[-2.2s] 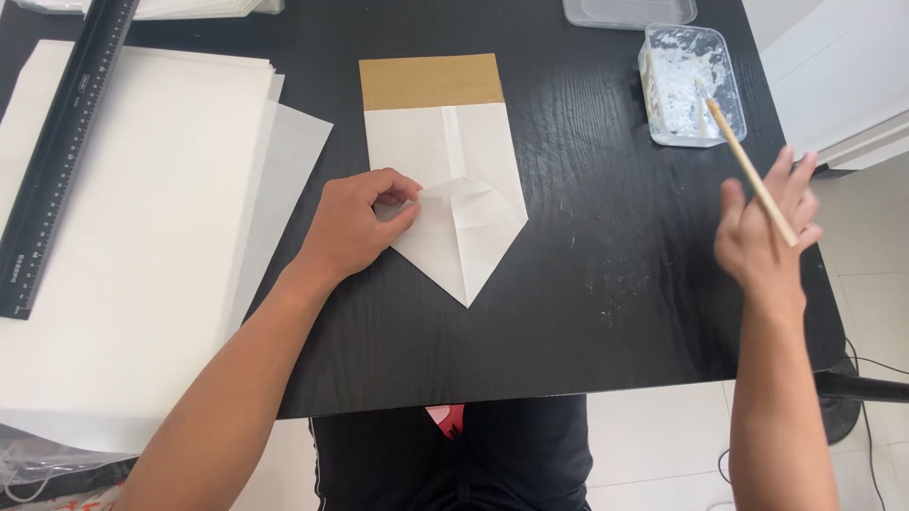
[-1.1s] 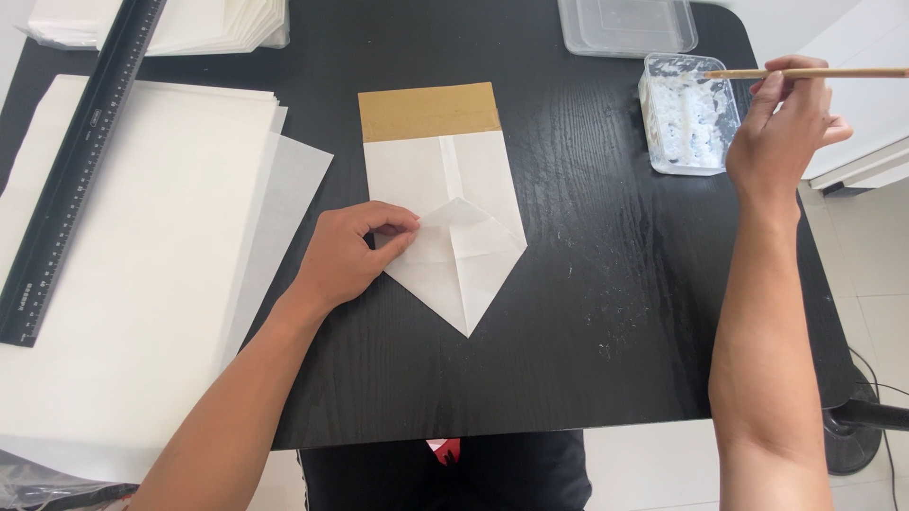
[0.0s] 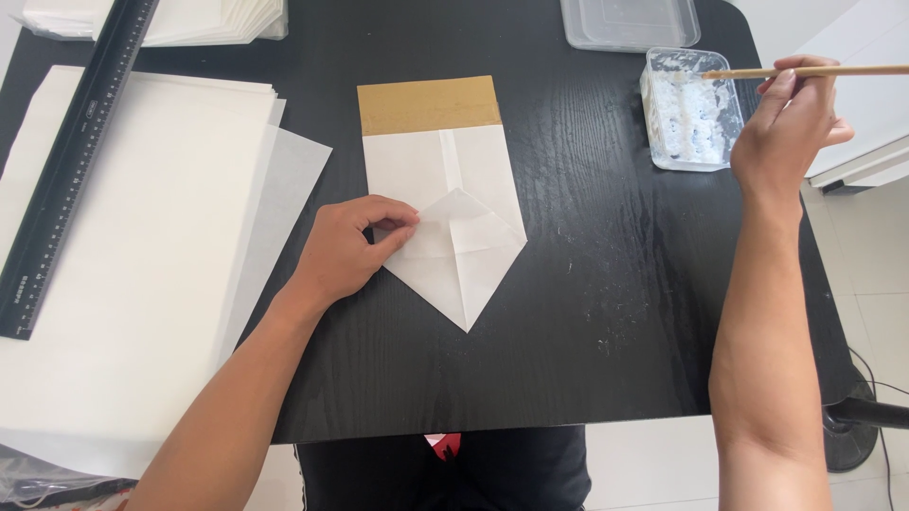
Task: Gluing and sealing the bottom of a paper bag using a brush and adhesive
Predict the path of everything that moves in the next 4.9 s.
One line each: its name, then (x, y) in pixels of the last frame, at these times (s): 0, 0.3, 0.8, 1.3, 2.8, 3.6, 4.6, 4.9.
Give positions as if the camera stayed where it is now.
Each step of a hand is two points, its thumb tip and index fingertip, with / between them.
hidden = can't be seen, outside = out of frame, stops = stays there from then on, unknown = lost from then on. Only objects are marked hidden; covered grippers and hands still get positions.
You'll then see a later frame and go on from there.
wooden-handled glue brush: (798, 72) (796, 73) (793, 71) (792, 73) (573, 313) (568, 315) (567, 309) (555, 319)
left hand: (409, 228)/(418, 224) (409, 228)/(418, 224) (409, 228)/(418, 224) (410, 228)/(419, 223) (413, 230)/(422, 202) stops
right hand: (800, 83)/(776, 70) (789, 82)/(766, 70) (789, 81)/(768, 70) (788, 80)/(767, 72) (563, 310)/(555, 294) (556, 308)/(548, 293) (555, 305)/(554, 291) (539, 311)/(536, 297)

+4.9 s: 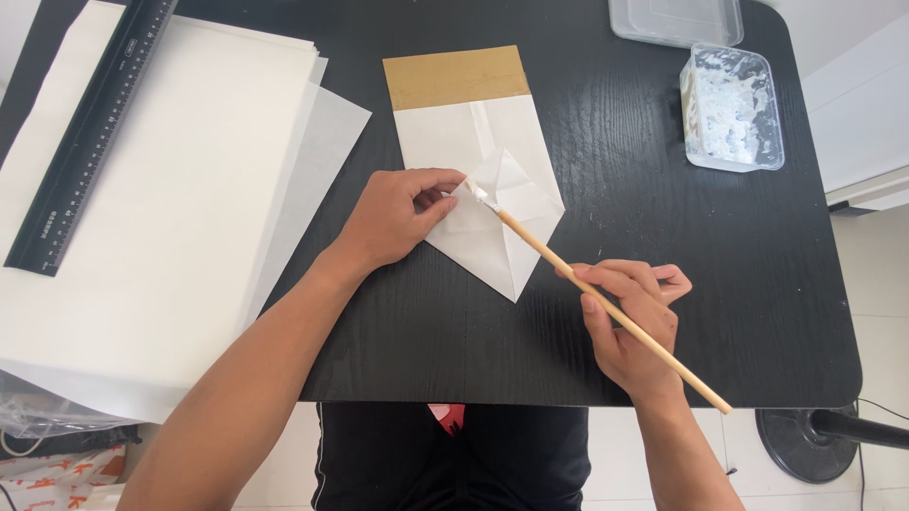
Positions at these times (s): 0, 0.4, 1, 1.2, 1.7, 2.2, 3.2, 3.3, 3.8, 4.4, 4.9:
wooden-handled glue brush: (595, 295) (593, 296) (609, 283) (591, 296) (599, 291) (605, 284) (762, 129) (758, 116) (693, 99) (683, 102) (723, 102)
left hand: (451, 197)/(464, 176) (451, 197)/(464, 175) (451, 198)/(464, 176) (451, 197)/(464, 176) (451, 197)/(464, 176) (452, 199)/(465, 177) (425, 194)/(450, 172) stops
right hand: (580, 286)/(577, 273) (577, 289)/(573, 275) (601, 280)/(597, 260) (576, 290)/(570, 275) (587, 287)/(580, 270) (596, 282)/(589, 262) (793, 129)/(778, 130) (797, 109)/(773, 115) (685, 86)/(666, 105) (655, 96)/(640, 116) (716, 90)/(704, 106)

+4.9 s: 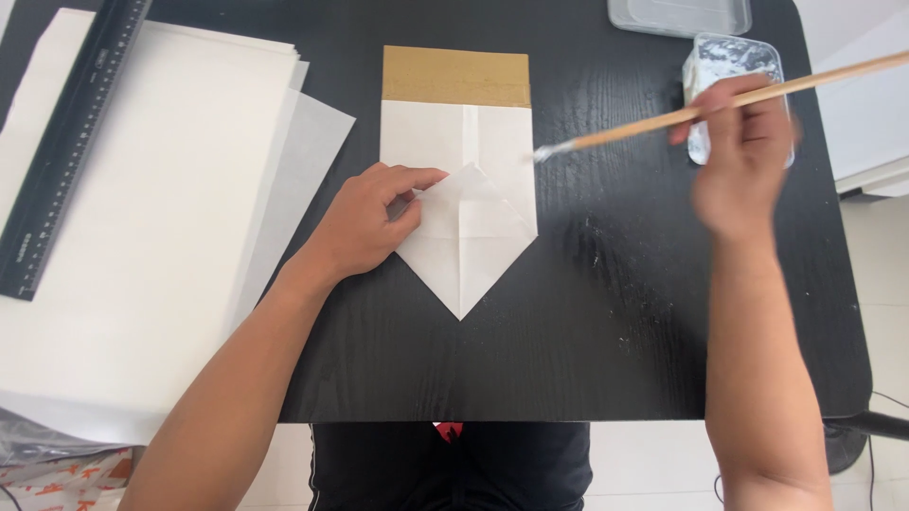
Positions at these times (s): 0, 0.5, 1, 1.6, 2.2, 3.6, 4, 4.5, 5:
wooden-handled glue brush: (724, 104) (868, 99) (863, 97) (866, 89) (808, 73) (679, 128) stops
right hand: (717, 90)/(705, 107) (882, 96)/(877, 97) (843, 98)/(824, 98) (855, 87)/(849, 86) (846, 83)/(844, 84) (644, 128)/(639, 134) stops

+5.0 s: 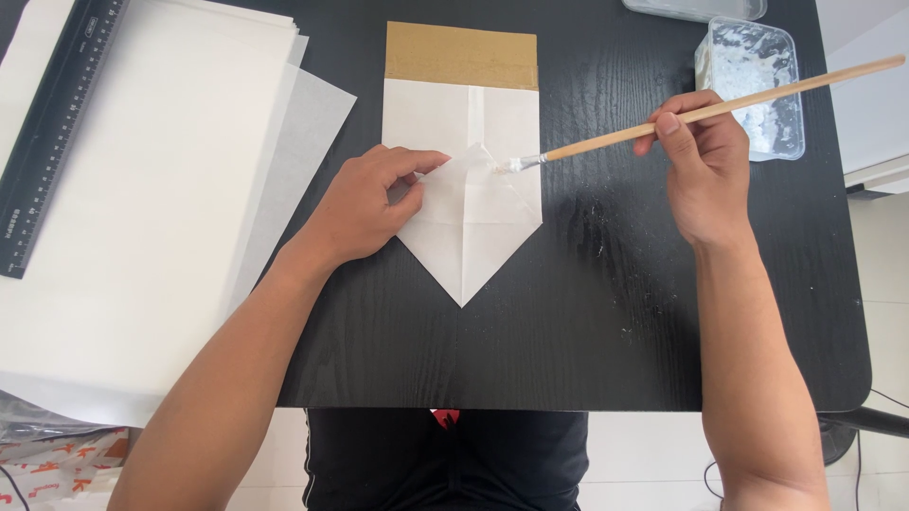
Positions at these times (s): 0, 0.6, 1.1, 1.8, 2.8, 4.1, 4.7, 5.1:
right hand: (664, 113)/(655, 119) (666, 115)/(656, 116) (663, 119)/(654, 118) (681, 112)/(669, 115) (684, 111)/(670, 116) (691, 112)/(680, 118) (674, 117)/(663, 121) (666, 119)/(656, 123)

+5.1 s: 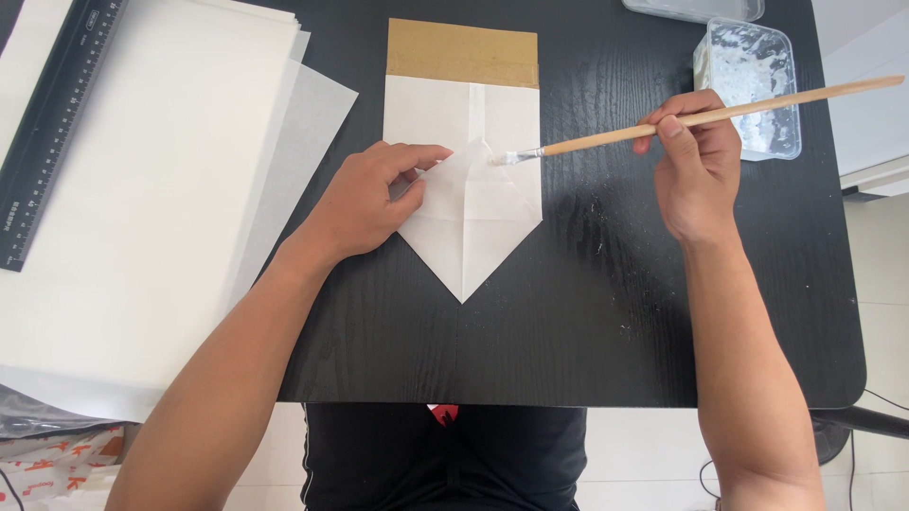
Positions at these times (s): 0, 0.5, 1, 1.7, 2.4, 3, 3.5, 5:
wooden-handled glue brush: (695, 119) (688, 122) (746, 153) (800, 181) stops
left hand: (415, 185)/(447, 159) (415, 184)/(447, 160) (413, 183)/(444, 159) (418, 183)/(440, 157) (427, 190)/(446, 168) (432, 201)/(452, 205) (426, 185)/(434, 199) (440, 212)/(458, 228)

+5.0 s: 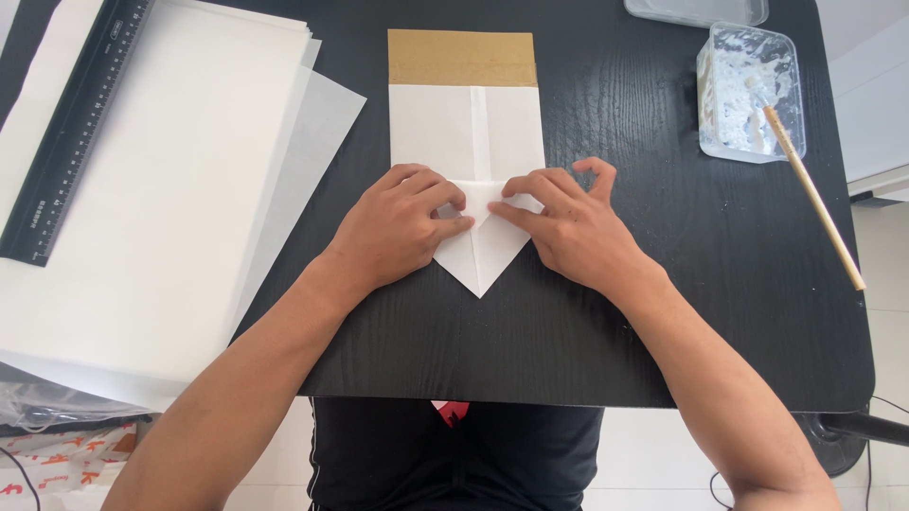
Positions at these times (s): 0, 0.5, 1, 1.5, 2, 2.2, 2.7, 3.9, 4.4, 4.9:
left hand: (447, 209)/(465, 225) (447, 212)/(460, 223) (429, 238)/(452, 228) (428, 297)/(462, 285) (442, 275)/(463, 273) (443, 257)/(472, 250) (448, 266)/(474, 261) (474, 276)/(473, 272) (469, 272)/(471, 260) (469, 268)/(468, 263)
right hand: (536, 211)/(502, 218) (531, 230)/(491, 228) (546, 246)/(504, 220) (535, 309)/(489, 298) (491, 296)/(493, 288) (485, 294)/(489, 284) (479, 300)/(485, 290) (498, 275)/(495, 259) (500, 281)/(490, 260) (528, 266)/(525, 255)

